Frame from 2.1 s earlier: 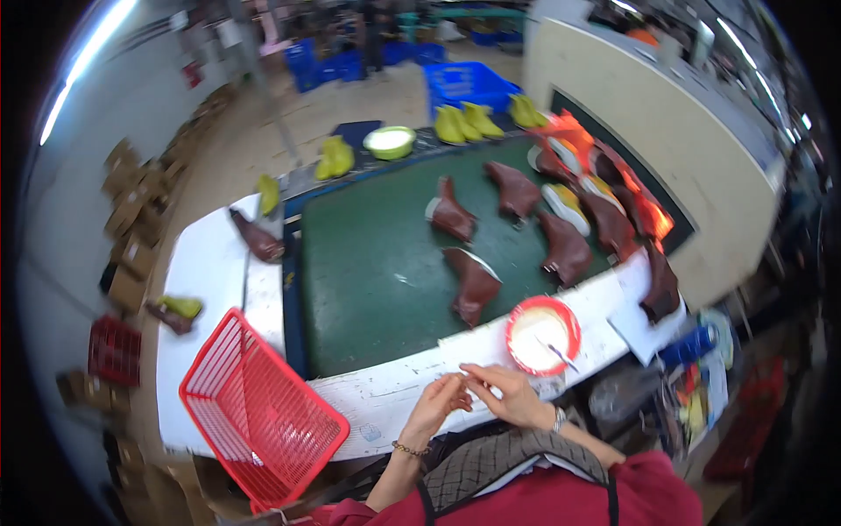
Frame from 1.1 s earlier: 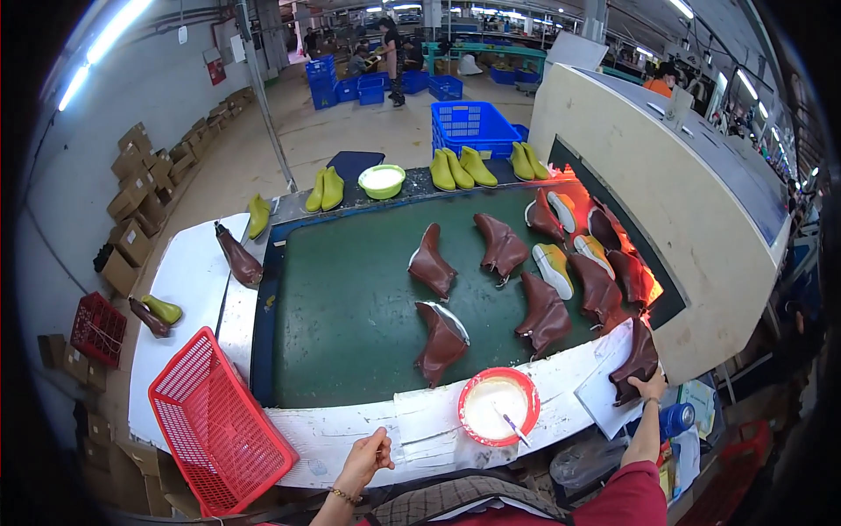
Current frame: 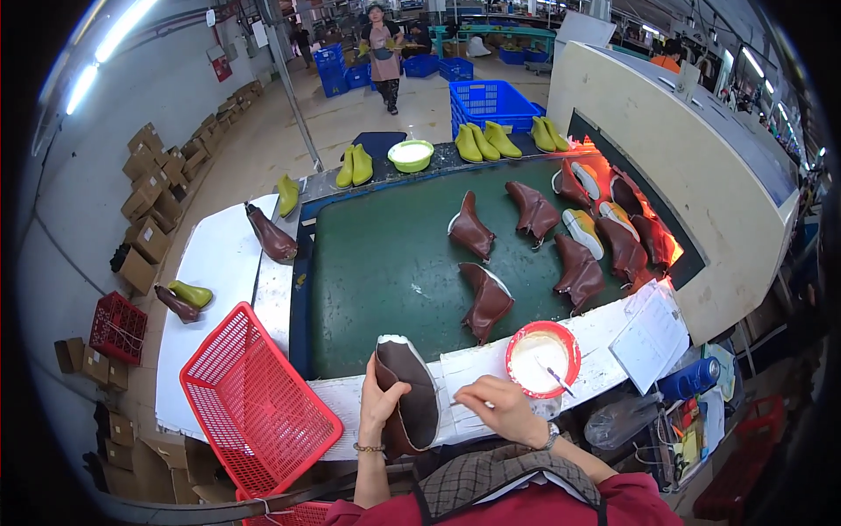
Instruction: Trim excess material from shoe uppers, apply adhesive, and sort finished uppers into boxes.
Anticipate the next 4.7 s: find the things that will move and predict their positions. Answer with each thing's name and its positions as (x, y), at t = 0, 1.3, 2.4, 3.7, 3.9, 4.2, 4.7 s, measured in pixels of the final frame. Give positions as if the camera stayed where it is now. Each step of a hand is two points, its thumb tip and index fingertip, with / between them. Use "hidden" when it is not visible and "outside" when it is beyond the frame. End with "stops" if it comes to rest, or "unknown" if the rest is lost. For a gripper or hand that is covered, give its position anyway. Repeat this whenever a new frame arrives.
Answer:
brown leather boot upper: (406, 394) (427, 401) (418, 412) (411, 413) (409, 412) (395, 392) (256, 185)
left hand: (405, 385)/(383, 352) (421, 392)/(415, 365) (417, 405)/(416, 378) (423, 404)/(422, 374) (423, 402)/(422, 373) (404, 377)/(397, 353) (234, 161)/(222, 165)
right hand: (460, 405)/(462, 396) (463, 397)/(458, 391) (465, 389)/(455, 389) (475, 381)/(463, 382) (479, 376)/(468, 373) (475, 372)/(466, 361) (537, 367)/(534, 356)

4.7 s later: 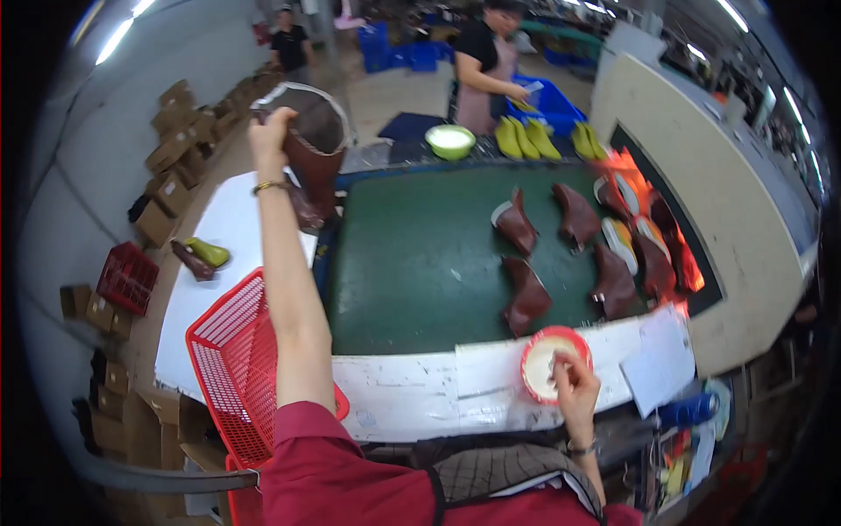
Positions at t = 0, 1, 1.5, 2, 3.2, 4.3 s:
brown leather boot upper: (309, 138) (368, 177) (486, 366) (493, 367) (491, 372) (444, 336)
white and purple glue toothbrush: (557, 368) (573, 368) (590, 383) (582, 389) (584, 348) (581, 389)
left hand: (288, 111)/(275, 113) (366, 152)/(363, 145) (494, 351)/(496, 340) (503, 354)/(504, 343) (523, 367)/(507, 357) (425, 368)/(426, 327)
right hand: (559, 367)/(558, 356) (584, 381)/(581, 375) (592, 396)/(594, 396) (590, 403)/(591, 401) (580, 351)/(585, 343) (587, 397)/(591, 393)

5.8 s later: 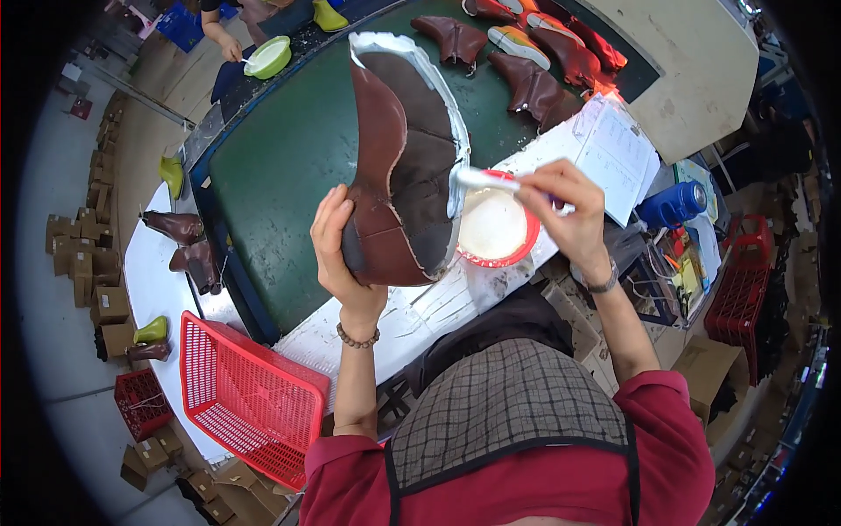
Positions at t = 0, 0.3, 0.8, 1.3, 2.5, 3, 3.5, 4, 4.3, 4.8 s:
brown leather boot upper: (401, 171) (380, 154) (361, 223) (385, 250) (459, 282) (372, 215) (314, 145) (322, 129) stops
brown leather boot upper: (198, 264) (198, 264) (198, 264) (198, 264) (198, 264) (198, 264) (198, 264) (200, 270) (263, 228) (388, 289)
white and purple glue toothbrush: (506, 184) (481, 240) (516, 220) (540, 205) (462, 204) (503, 157) (547, 168) (536, 166) (470, 157) (533, 190)
left hand: (386, 227)/(344, 202) (375, 214)/(332, 197) (322, 268)/(306, 247) (345, 281)/(343, 275) (400, 303)/(415, 283) (370, 276)/(371, 267) (324, 175)/(298, 177) (218, 287)/(203, 280) (263, 293)/(251, 278) (375, 283)/(330, 258)
right hand: (523, 194)/(521, 177) (508, 245)/(506, 228) (527, 222)/(532, 222) (554, 215)/(554, 202) (491, 193)/(486, 181) (519, 167)/(515, 158) (559, 182)/(555, 176) (546, 168)/(539, 172) (474, 173)/(464, 181) (537, 211)/(524, 214)

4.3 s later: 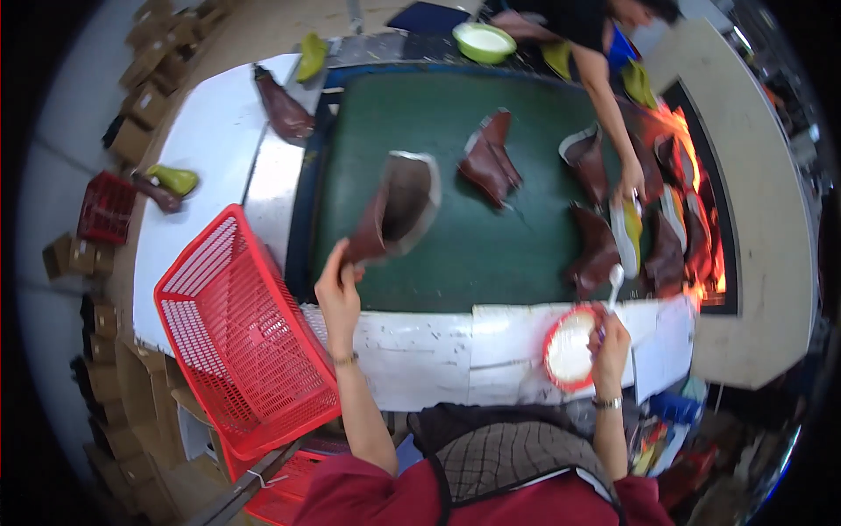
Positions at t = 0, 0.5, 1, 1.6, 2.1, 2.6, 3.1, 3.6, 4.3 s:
brown leather boot upper: (397, 208) (472, 348) (493, 348) (544, 374) (539, 386) (528, 391) (528, 302) (514, 307) (556, 304)
white and purple glue toothbrush: (611, 299) (629, 352) (585, 362) (622, 373) (610, 372) (611, 346) (530, 368) (530, 371) (585, 357)
left hand: (350, 267)/(347, 244) (467, 337)/(438, 284) (506, 329)/(499, 313) (561, 358)/(558, 340) (553, 367)/(554, 351) (551, 367)/(550, 356) (531, 253)/(522, 227) (499, 239)/(494, 218) (528, 350)/(534, 292)
right hand: (606, 313)/(593, 310) (622, 369)/(609, 363) (593, 370)/(593, 369) (625, 385)/(629, 380) (619, 383)/(629, 373) (619, 359)/(627, 348) (524, 378)/(534, 350) (534, 380)/(534, 358) (579, 368)/(595, 346)

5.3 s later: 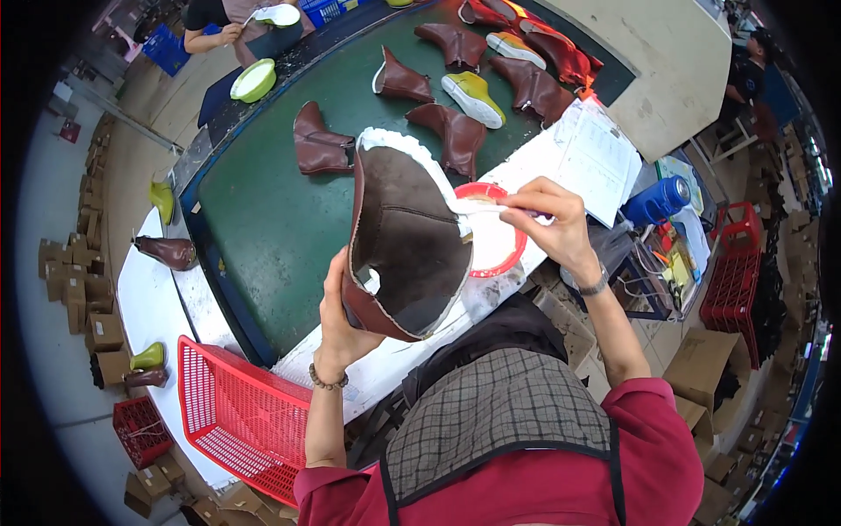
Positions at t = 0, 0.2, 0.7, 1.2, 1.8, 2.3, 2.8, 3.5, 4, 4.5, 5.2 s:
brown leather boot upper: (407, 239) (424, 259) (378, 236) (404, 201) (322, 164) (376, 141) (347, 251) (393, 281) (397, 284) (328, 223) (363, 198)
white and purple glue toothbrush: (493, 208) (495, 182) (505, 228) (504, 212) (482, 249) (477, 225) (509, 218) (462, 199) (442, 207) (523, 198) (530, 207)
left hand: (394, 308)/(344, 248) (397, 338)/(353, 262) (399, 308)/(327, 246) (412, 277)/(360, 220) (384, 254)/(323, 230) (374, 208)/(373, 191) (324, 306)/(323, 244) (328, 302)/(340, 239) (330, 305)/(351, 243) (320, 267)/(331, 236) (391, 228)/(385, 228)
right hand: (509, 214)/(508, 202) (508, 190)/(507, 180) (517, 227)/(519, 225) (522, 223)/(520, 211) (511, 253)/(509, 235) (503, 242)/(500, 229) (524, 222)/(525, 217) (488, 197)/(482, 185) (468, 197)/(464, 185) (535, 189)/(537, 196) (468, 148)/(469, 153)

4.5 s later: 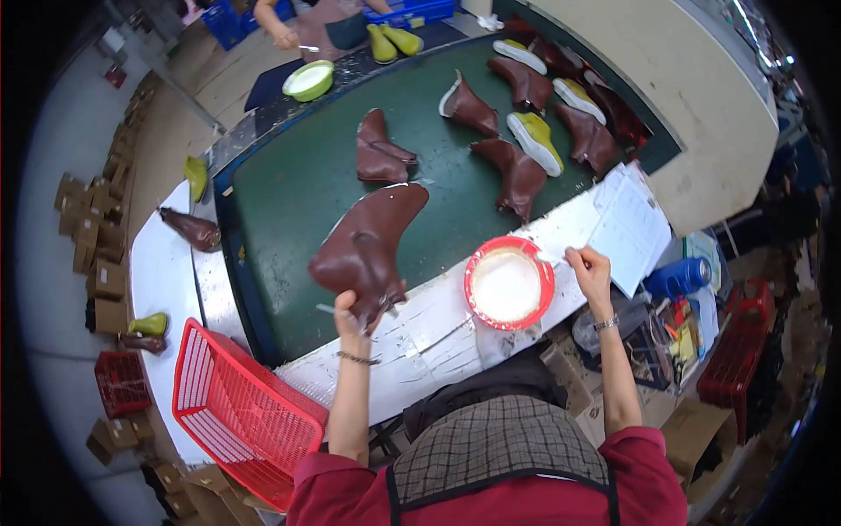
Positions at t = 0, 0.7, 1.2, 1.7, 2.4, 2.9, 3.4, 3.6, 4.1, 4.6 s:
brown leather boot upper: (365, 250) (400, 226) (395, 230) (338, 212) (359, 223) (365, 219) stops
left hand: (349, 290)/(363, 260) (421, 259)/(415, 258) (407, 255)/(399, 258) (347, 255)/(345, 251) (368, 252)/(366, 250) (384, 295)/(382, 285) (382, 289)/(383, 282) (382, 290)/(384, 284) (379, 293)/(381, 287) (374, 300)/(374, 294)
right hand: (569, 253)/(569, 259) (513, 199)/(512, 204) (410, 198)/(416, 181) (410, 175)/(426, 165) (586, 242)/(585, 238) (604, 262)/(594, 274) (600, 260)/(592, 274) (598, 261)/(589, 275) (597, 263)/(587, 277) (575, 153)/(572, 159)

